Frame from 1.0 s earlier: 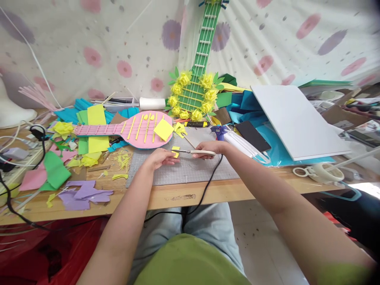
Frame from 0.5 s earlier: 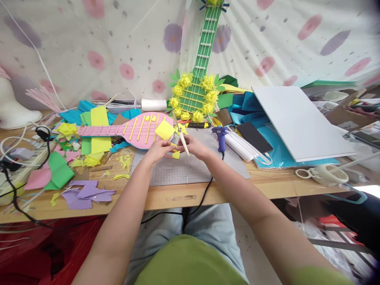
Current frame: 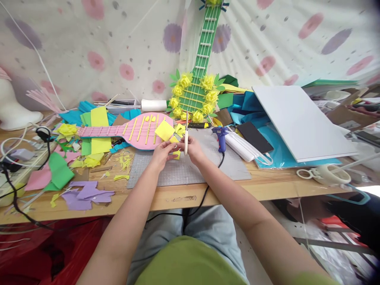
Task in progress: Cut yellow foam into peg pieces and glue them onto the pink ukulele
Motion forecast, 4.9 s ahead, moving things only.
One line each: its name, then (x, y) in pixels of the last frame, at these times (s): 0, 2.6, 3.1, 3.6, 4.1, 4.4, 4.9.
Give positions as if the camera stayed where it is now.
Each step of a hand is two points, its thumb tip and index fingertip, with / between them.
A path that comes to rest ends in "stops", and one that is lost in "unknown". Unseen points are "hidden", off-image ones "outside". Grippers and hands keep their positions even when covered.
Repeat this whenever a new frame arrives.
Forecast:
white-handled scissors: (186, 136) (180, 148) (183, 147) (193, 146) (201, 144) (202, 133) (190, 130)
small yellow foam peg piece: (174, 140) (167, 128) (168, 130) (176, 134) (185, 137) (187, 139) (183, 138)
left hand: (178, 143)/(176, 144) (167, 134)/(165, 136) (168, 137)/(168, 136) (178, 138)/(174, 139) (188, 138)/(185, 138) (188, 141)/(188, 141) (181, 143)/(185, 139)
right hand: (175, 143)/(182, 140) (172, 151)/(182, 153) (177, 153)/(187, 154) (189, 152)/(196, 153) (195, 147)/(203, 151) (193, 139)/(197, 140) (186, 140)/(184, 136)

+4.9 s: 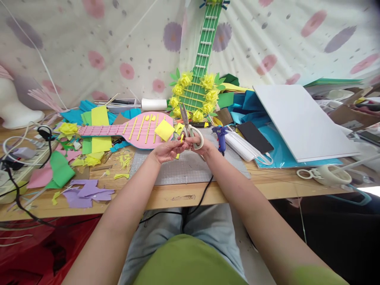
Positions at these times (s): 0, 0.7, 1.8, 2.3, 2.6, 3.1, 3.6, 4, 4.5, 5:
white-handled scissors: (189, 129) (189, 127) (188, 141) (187, 140) (187, 140) (188, 140) (188, 142) stops
small yellow foam peg piece: (182, 137) (180, 140) (176, 130) (177, 130) (177, 130) (176, 131) (176, 133) stops
left hand: (180, 142)/(184, 138) (180, 138)/(183, 139) (176, 130)/(173, 130) (176, 131)/(175, 130) (175, 131)/(174, 130) (175, 131)/(174, 130) (176, 132)/(174, 131) (177, 134)/(176, 133) stops
right hand: (186, 140)/(183, 136) (183, 139)/(184, 134) (182, 148)/(188, 150) (181, 145)/(186, 149) (180, 145)/(187, 148) (181, 145)/(188, 148) (183, 146)/(191, 149) (185, 148)/(192, 152) stops

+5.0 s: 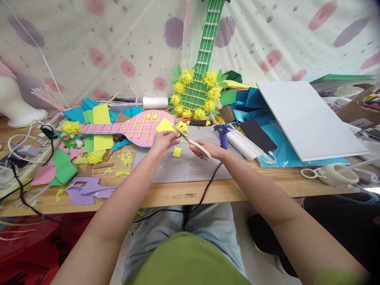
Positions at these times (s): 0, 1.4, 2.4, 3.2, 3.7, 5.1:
white-handled scissors: (192, 142) (195, 133) (196, 129) (195, 130) (194, 142) (194, 145)
small yellow foam peg piece: (178, 134) (186, 138) (184, 137) (181, 135) (177, 137) (179, 141)
left hand: (179, 132)/(177, 133) (187, 138)/(184, 138) (183, 136)/(183, 137) (182, 135)/(179, 136) (179, 139)/(177, 138) (180, 142)/(178, 141)
right hand: (188, 147)/(196, 150) (188, 135)/(188, 140) (184, 134)/(191, 133) (183, 137)/(190, 136) (191, 151)/(198, 146) (192, 153)/(200, 151)

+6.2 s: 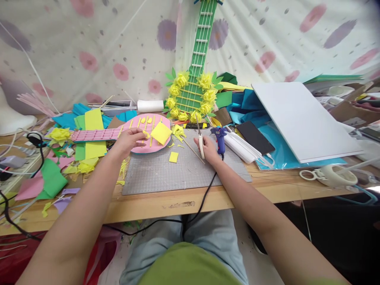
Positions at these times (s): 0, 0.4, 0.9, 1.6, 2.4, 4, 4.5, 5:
small yellow foam peg piece: (147, 135) (135, 134) (134, 120) stops
small yellow foam square: (173, 158) (173, 158) (173, 158) (173, 158) (173, 158) (183, 147) (183, 146) (177, 141)
left hand: (151, 136)/(147, 136) (140, 137)/(135, 136) (140, 125)/(133, 121) (138, 126)/(132, 118) (135, 122)/(132, 122) (183, 149)/(181, 147) (186, 148)/(182, 146) (177, 144)/(174, 145)

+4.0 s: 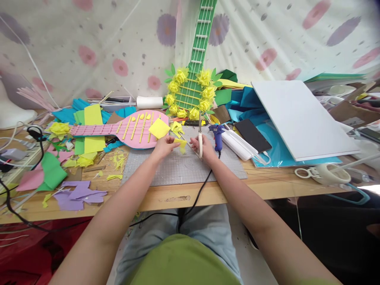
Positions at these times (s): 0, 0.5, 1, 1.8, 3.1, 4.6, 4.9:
white-handled scissors: hidden (194, 136) (194, 135) (182, 147) (186, 147) (205, 143) (206, 144)
small yellow foam square: (180, 143) (181, 142) (174, 137) (171, 136) (173, 137) (189, 138) (188, 139)
left hand: (180, 145)/(178, 143) (183, 144)/(179, 142) (174, 140)/(171, 141) (170, 140)/(169, 140) (173, 141)/(173, 141) (193, 139)/(190, 134) (192, 138)/(190, 133)

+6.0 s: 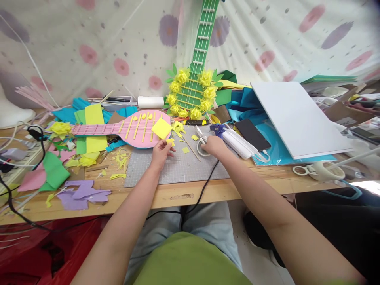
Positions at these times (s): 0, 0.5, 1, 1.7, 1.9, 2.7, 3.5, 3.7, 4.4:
small yellow foam square: (170, 142) (171, 142) (172, 142) (169, 140) (169, 140) (171, 141) (179, 148) stops
blue hot glue gun: (219, 130) (220, 131) (226, 135) stops
left hand: (173, 143)/(171, 144) (174, 143)/(170, 145) (175, 144)/(171, 145) (170, 142)/(170, 141) (170, 142)/(170, 141) (172, 142)/(171, 143) (179, 148)/(179, 148) stops
right hand: (202, 145)/(205, 144) (203, 145)/(204, 140) (187, 147)/(184, 143) (172, 142)/(178, 139) (173, 142)/(179, 139) (174, 140)/(179, 137) (181, 148)/(181, 141) stops

